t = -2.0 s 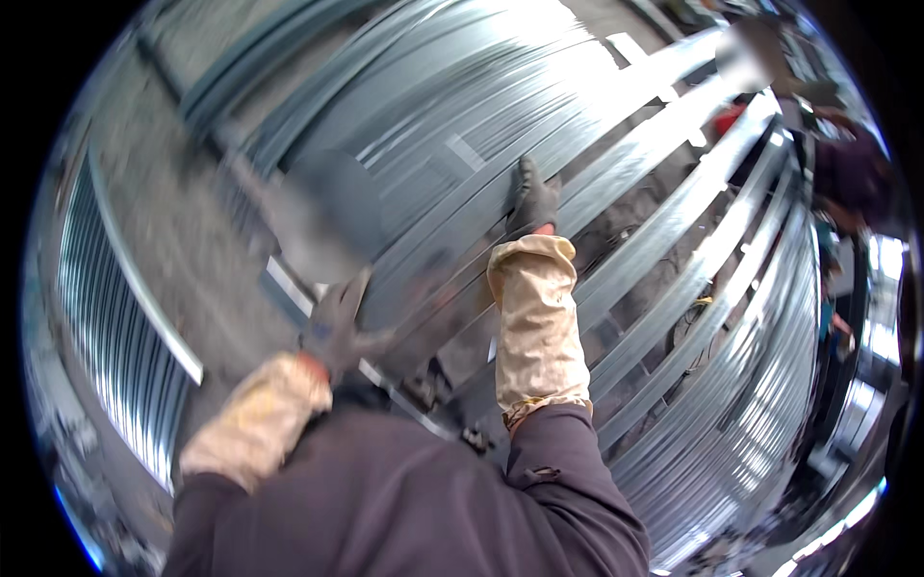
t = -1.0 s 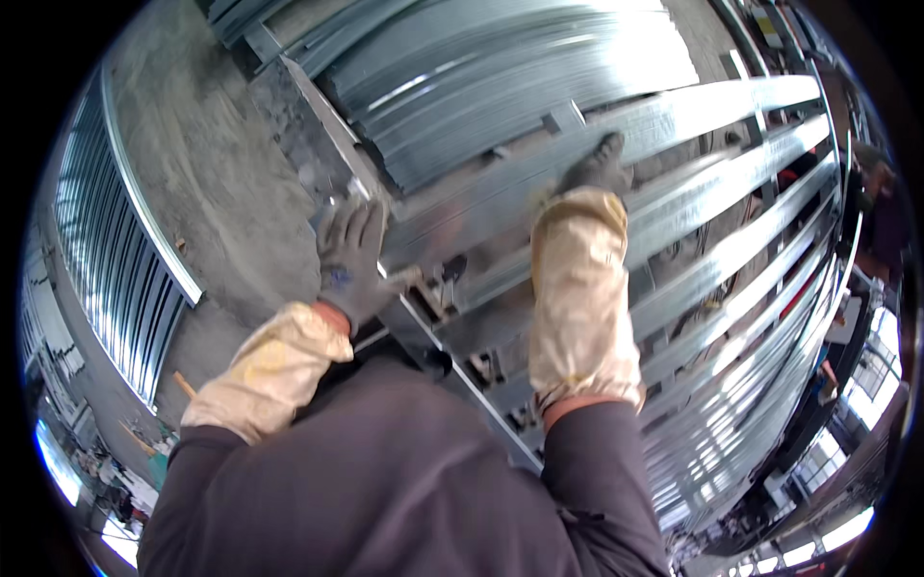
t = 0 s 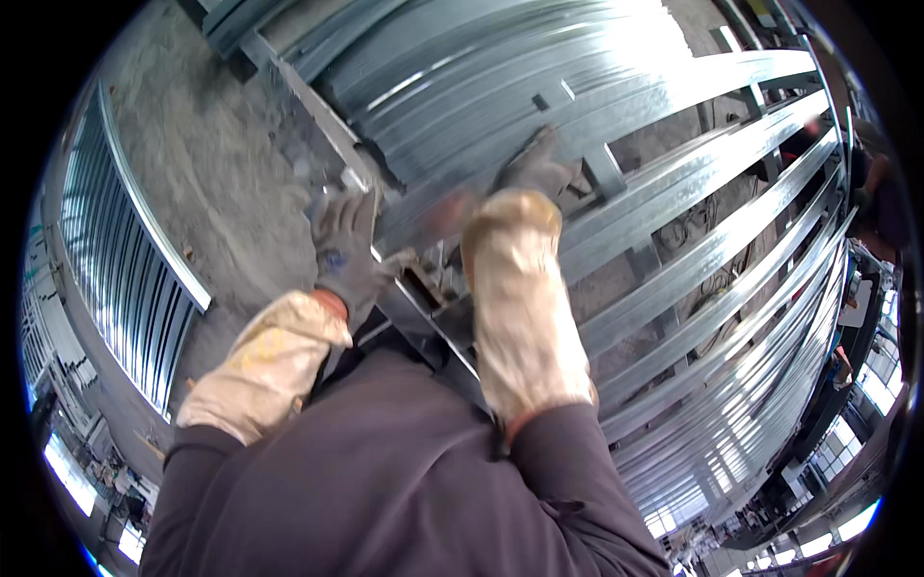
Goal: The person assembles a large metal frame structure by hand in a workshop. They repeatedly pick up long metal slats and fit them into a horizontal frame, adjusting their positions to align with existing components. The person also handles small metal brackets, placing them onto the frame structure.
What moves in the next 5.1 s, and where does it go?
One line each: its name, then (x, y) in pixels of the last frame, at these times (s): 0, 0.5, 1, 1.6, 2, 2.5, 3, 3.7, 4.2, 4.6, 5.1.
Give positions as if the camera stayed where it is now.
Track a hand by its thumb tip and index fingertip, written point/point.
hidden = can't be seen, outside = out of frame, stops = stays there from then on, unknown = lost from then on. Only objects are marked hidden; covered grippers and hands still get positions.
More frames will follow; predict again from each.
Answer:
long wide galvanized slat: (531, 147) (559, 142) (559, 142) (559, 142) (559, 142) (559, 142) (559, 142) hidden hidden hidden hidden
left hand: (404, 260)/(374, 190) (405, 248)/(374, 180) (406, 231)/(384, 171) (455, 220)/(467, 162) (498, 291)/(532, 278) (516, 377)/(546, 366) (556, 433)/(582, 434) (580, 455)/(599, 459) (587, 450)/(594, 451) (586, 448)/(594, 451) (610, 476)/(617, 473)
right hand: (556, 145)/(563, 152) (543, 179)/(565, 168) (559, 430)/(584, 429) (556, 425)/(575, 422) (556, 429)/(576, 426) (570, 481)/(585, 480) (575, 483)/(586, 483) (576, 484)/(586, 484) (590, 473)/(594, 469) (591, 487)/(601, 486) (588, 495)/(600, 489)

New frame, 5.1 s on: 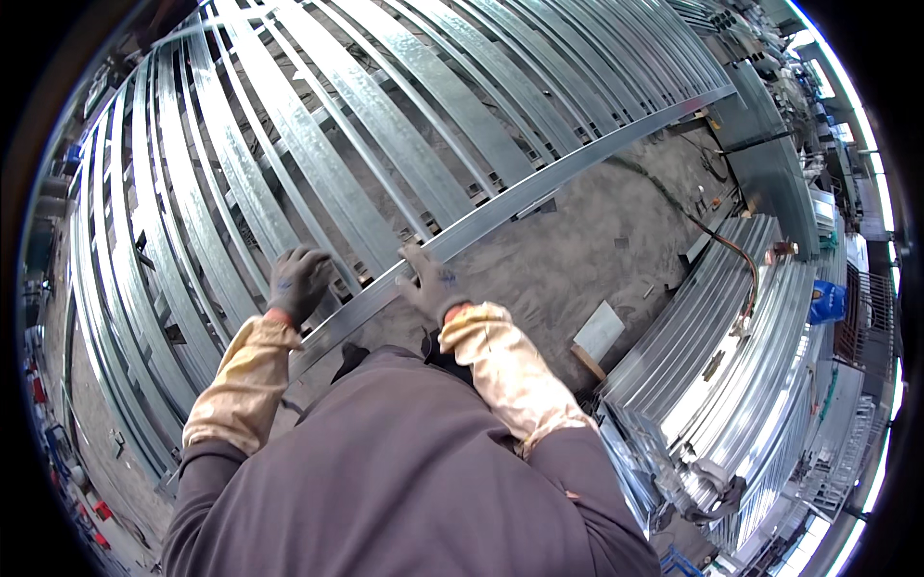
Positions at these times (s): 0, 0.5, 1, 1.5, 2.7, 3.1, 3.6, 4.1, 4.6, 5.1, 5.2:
left hand: (332, 267)/(331, 254) (403, 218)/(404, 205) (428, 134)/(433, 121) (438, 116)/(438, 107) (581, 68)/(584, 57) (607, 64)/(608, 52) (628, 57)/(630, 47) (624, 62)/(622, 48) stops
right hand: (406, 277)/(410, 250) (469, 197)/(485, 181) (493, 140)/(507, 122) (493, 117)/(500, 100) (614, 90)/(612, 78) (623, 87)/(624, 77) (640, 71)/(638, 63) (643, 58)/(640, 56) (653, 48)/(654, 47) (665, 41)/(670, 45) (666, 43)/(669, 44)

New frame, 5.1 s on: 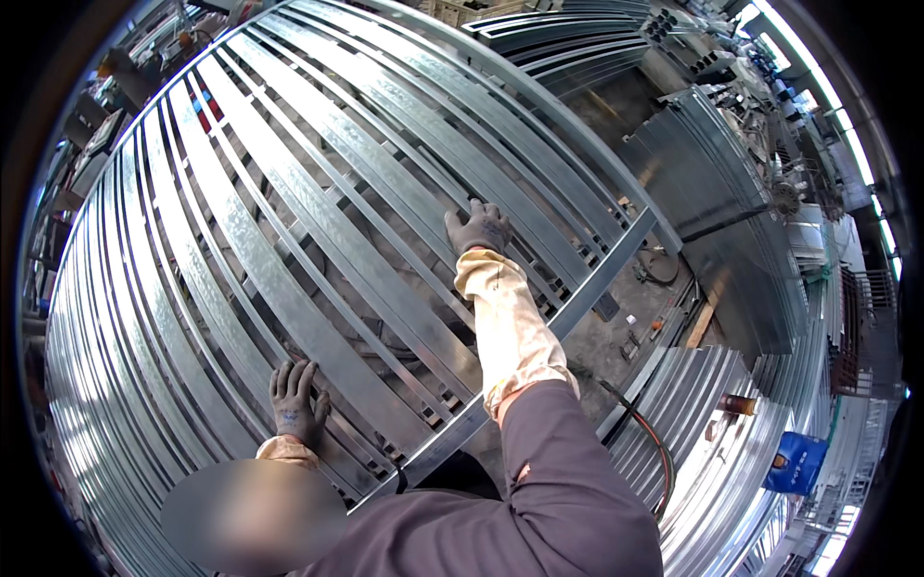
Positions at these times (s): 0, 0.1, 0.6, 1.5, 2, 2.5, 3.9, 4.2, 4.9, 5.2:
left hand: (323, 399)/(312, 366) (322, 397)/(311, 365) (310, 405)/(304, 372) (323, 418)/(307, 382) (307, 410)/(300, 372) (322, 407)/(305, 382) (434, 504)/(428, 492) (404, 482)/(391, 473) (389, 445)/(366, 427) (401, 452)/(386, 445)
right hand: (450, 215)/(477, 203) (453, 217)/(476, 199) (492, 171)/(518, 161) (511, 127)/(535, 118) (513, 229)/(521, 199) (526, 422)/(526, 410) unknown

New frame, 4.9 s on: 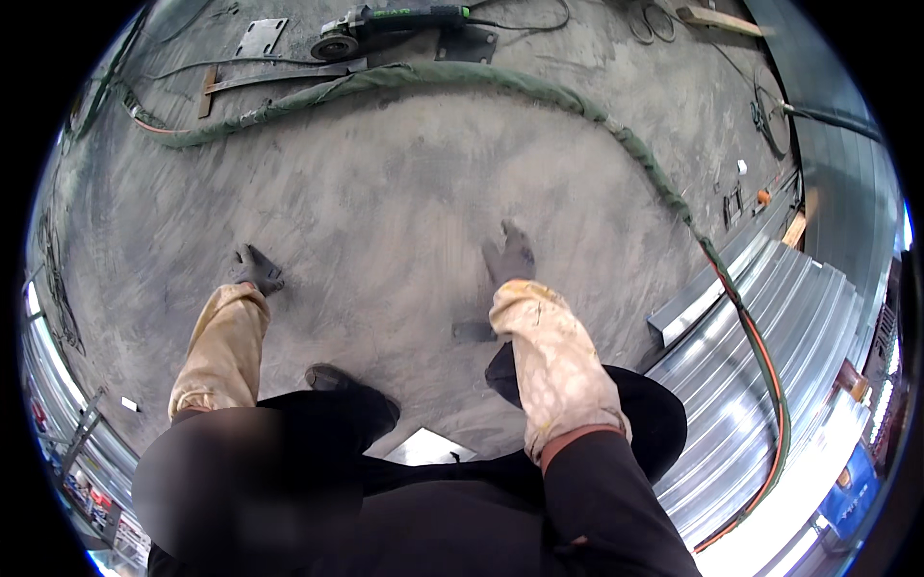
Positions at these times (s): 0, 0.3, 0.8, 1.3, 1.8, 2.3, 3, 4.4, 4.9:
dark slotted metal plate: (266, 274) (295, 296) (337, 327) (355, 331) (355, 327) (369, 306) outside hidden hidden
gray slotted metal plate: (465, 46) (465, 46) (461, 42) (510, 88) (513, 101) (534, 112) hidden hidden hidden
left hand: (277, 280)/(241, 243) (297, 294)/(271, 280) (359, 329)/(310, 320) (368, 326)/(320, 325) (378, 327)/(323, 325) (377, 305)/(358, 309) outside unknown
right hand: (480, 243)/(505, 220) (469, 104)/(490, 68) (456, 90)/(470, 60) (521, 119)/(530, 93) (519, 129)/(537, 87) (521, 122)/(530, 105) unknown

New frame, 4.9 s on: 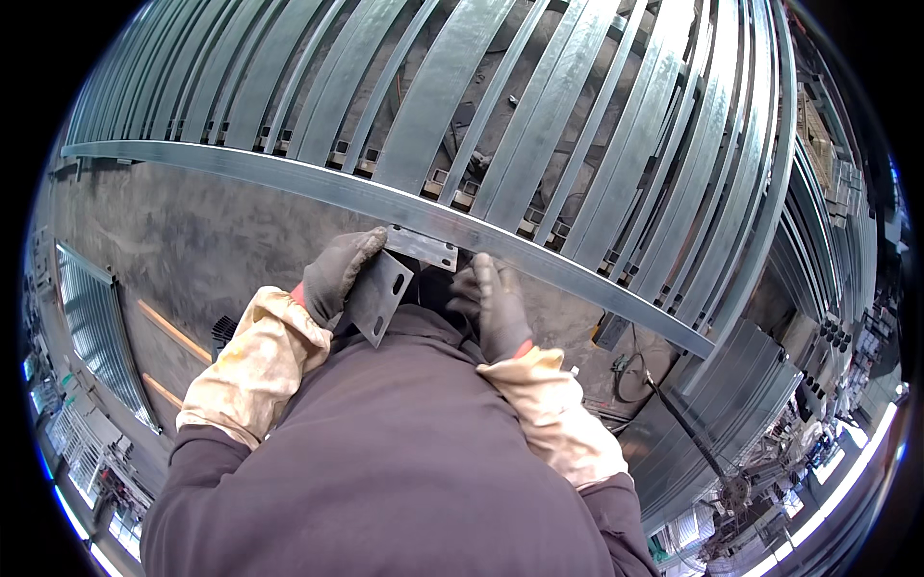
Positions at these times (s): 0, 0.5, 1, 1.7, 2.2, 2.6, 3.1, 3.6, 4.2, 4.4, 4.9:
dark slotted metal plate: (377, 297) (356, 288) (371, 304) (384, 297) (410, 282) (385, 270) (222, 292) (167, 240) (157, 180) (155, 182) (137, 213)
gray slotted metal plate: (423, 248) (395, 238) (408, 247) (420, 251) (436, 244) hidden hidden hidden hidden hidden hidden
left hand: (376, 230)/(397, 247) (355, 220)/(379, 235) (382, 247)/(384, 258) (391, 236)/(389, 252) (405, 225)/(404, 243) (391, 210)/(385, 236) (204, 263)/(209, 274) (159, 209)/(167, 217) (145, 158)/(151, 165) (149, 157)/(153, 162) (129, 191)/(136, 195)
right hand: (465, 259)/(470, 250) (418, 243)/(413, 237) (435, 245)/(425, 246) (442, 247)/(436, 249) (435, 255)/(443, 239) (460, 237)/(467, 247) (400, 196)/(420, 180) (429, 200)/(436, 185) (434, 218)/(451, 199) (402, 205)/(432, 186) (144, 139)/(145, 133)

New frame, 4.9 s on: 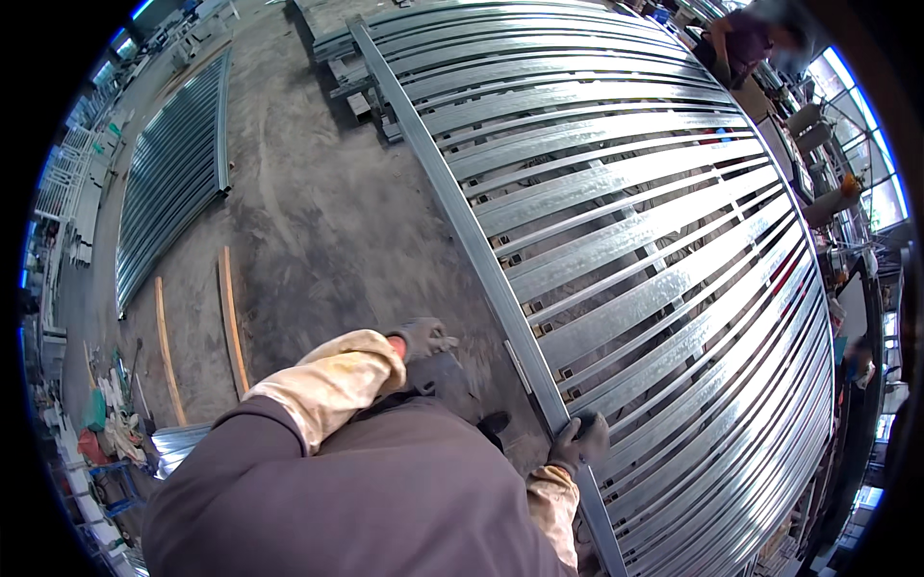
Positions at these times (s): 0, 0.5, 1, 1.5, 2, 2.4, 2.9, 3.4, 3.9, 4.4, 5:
dark slotted metal plate: (437, 375) (362, 334) (361, 245) (351, 139) (385, 103) (383, 106) (384, 99) (388, 99) (396, 103) (397, 109) hidden
left hand: (455, 345)/(444, 344) (367, 327)/(369, 327) (348, 237)/(346, 243) (352, 129)/(354, 133) (391, 87)/(392, 96) (388, 92)/(386, 98) (392, 88)/(389, 96) (386, 104)/(391, 96) (394, 105)/(398, 93) (399, 111)/(403, 104) (395, 125)/(402, 121)
right hand: (578, 417)/(586, 416) (586, 426)/(595, 421) (456, 209)/(485, 180) (433, 190)/(453, 162) (443, 155)/(456, 153) (446, 159)/(455, 157) (450, 155)/(456, 154) (452, 153)/(455, 152) (421, 127)/(440, 127) (432, 128)/(438, 126) (389, 171)/(410, 169)

